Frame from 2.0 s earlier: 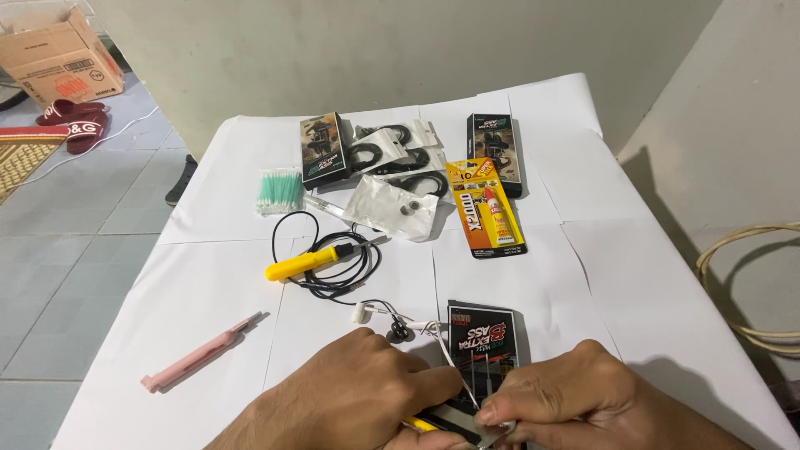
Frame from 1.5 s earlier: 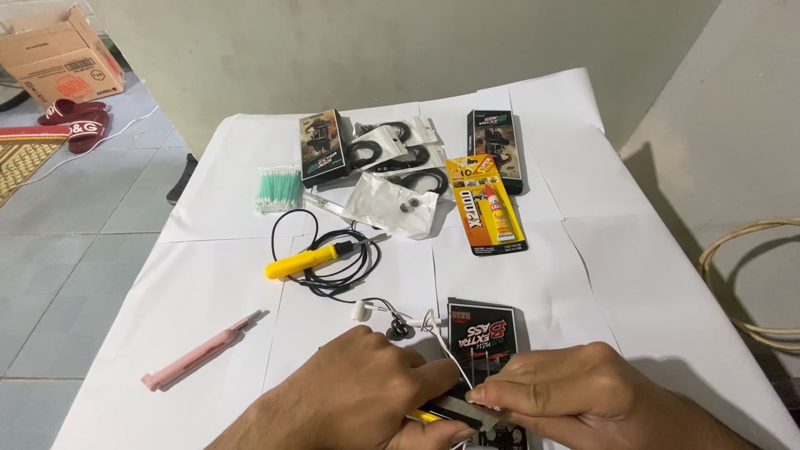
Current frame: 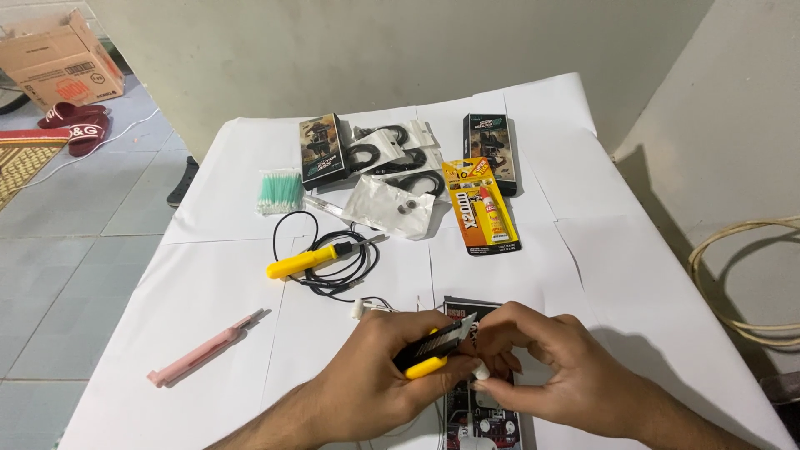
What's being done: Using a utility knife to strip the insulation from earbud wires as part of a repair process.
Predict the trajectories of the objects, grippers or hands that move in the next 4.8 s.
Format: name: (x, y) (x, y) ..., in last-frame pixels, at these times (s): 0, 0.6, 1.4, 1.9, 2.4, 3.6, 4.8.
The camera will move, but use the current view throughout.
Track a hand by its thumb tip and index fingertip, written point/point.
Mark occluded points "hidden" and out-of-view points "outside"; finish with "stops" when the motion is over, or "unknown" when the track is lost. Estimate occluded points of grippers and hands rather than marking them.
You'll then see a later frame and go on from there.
yellow and black utility knife: (431, 349) (414, 341) (413, 348) (448, 381) (451, 380) (456, 379) (464, 398)
white wired earbuds: (480, 370) (480, 360) (481, 344) (492, 348) (492, 351) (493, 352) (500, 375)
left hand: (474, 369)/(467, 360) (474, 360)/(465, 359) (462, 351)/(470, 332) (471, 393)/(461, 371) (471, 395)/(461, 365) (470, 395)/(457, 366) (482, 415)/(453, 385)
right hand: (477, 390)/(474, 348) (479, 376)/(468, 345) (487, 355)/(504, 360) (507, 356)/(494, 326) (509, 365)/(493, 332) (514, 356)/(489, 338) (529, 376)/(494, 361)

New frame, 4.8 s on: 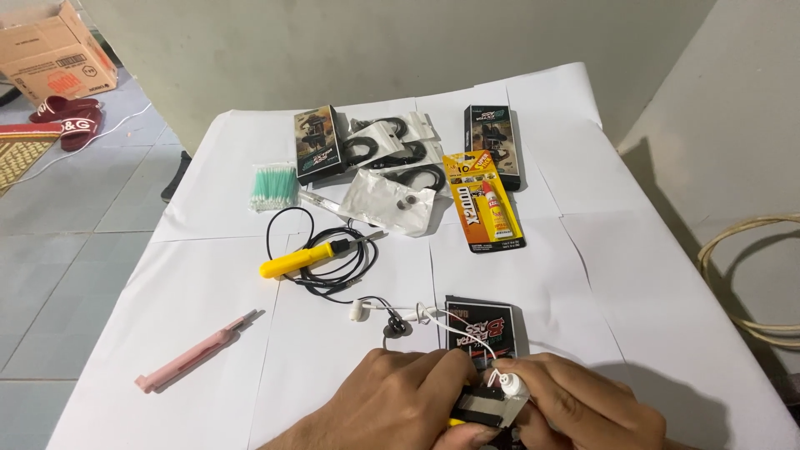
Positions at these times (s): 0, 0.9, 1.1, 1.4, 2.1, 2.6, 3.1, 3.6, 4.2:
white wired earbuds: (508, 381) (514, 377) (518, 379) (514, 375) (509, 368) (506, 365) (501, 379) stops
left hand: (490, 427)/(457, 392) (482, 411)/(462, 383) (490, 417)/(459, 387) (486, 415)/(456, 385) (490, 410)/(458, 384) (492, 407)/(463, 374) (481, 423)/(453, 386) (477, 409)/(445, 388) (472, 413)/(448, 387)
right hand: (538, 383)/(501, 367) (523, 379)/(505, 368) (533, 377)/(509, 364) (534, 378)/(508, 357) (524, 377)/(514, 344) (522, 374)/(511, 341) (523, 375)/(492, 372) (508, 394)/(480, 364) (501, 392)/(470, 397)

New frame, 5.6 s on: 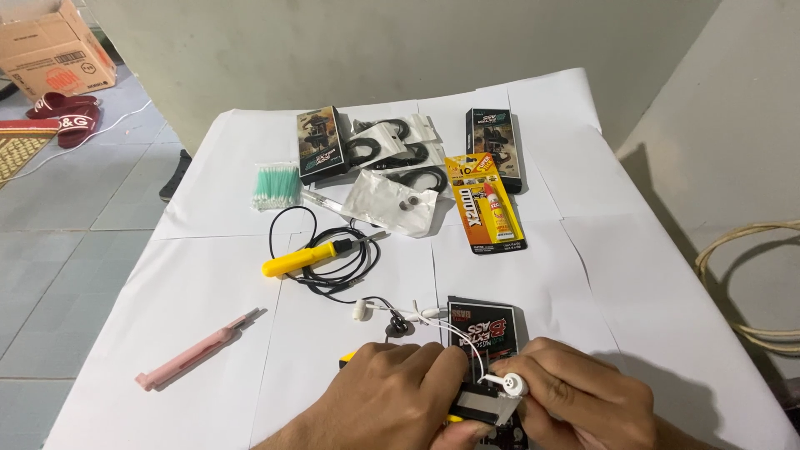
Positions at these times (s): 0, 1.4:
yellow and black utility knife: (465, 406) (427, 359)
white wired earbuds: (509, 382) (485, 349)
left hand: (487, 425)/(446, 382) (457, 370)/(449, 333)
right hand: (519, 380)/(499, 365) (498, 360)/(497, 343)

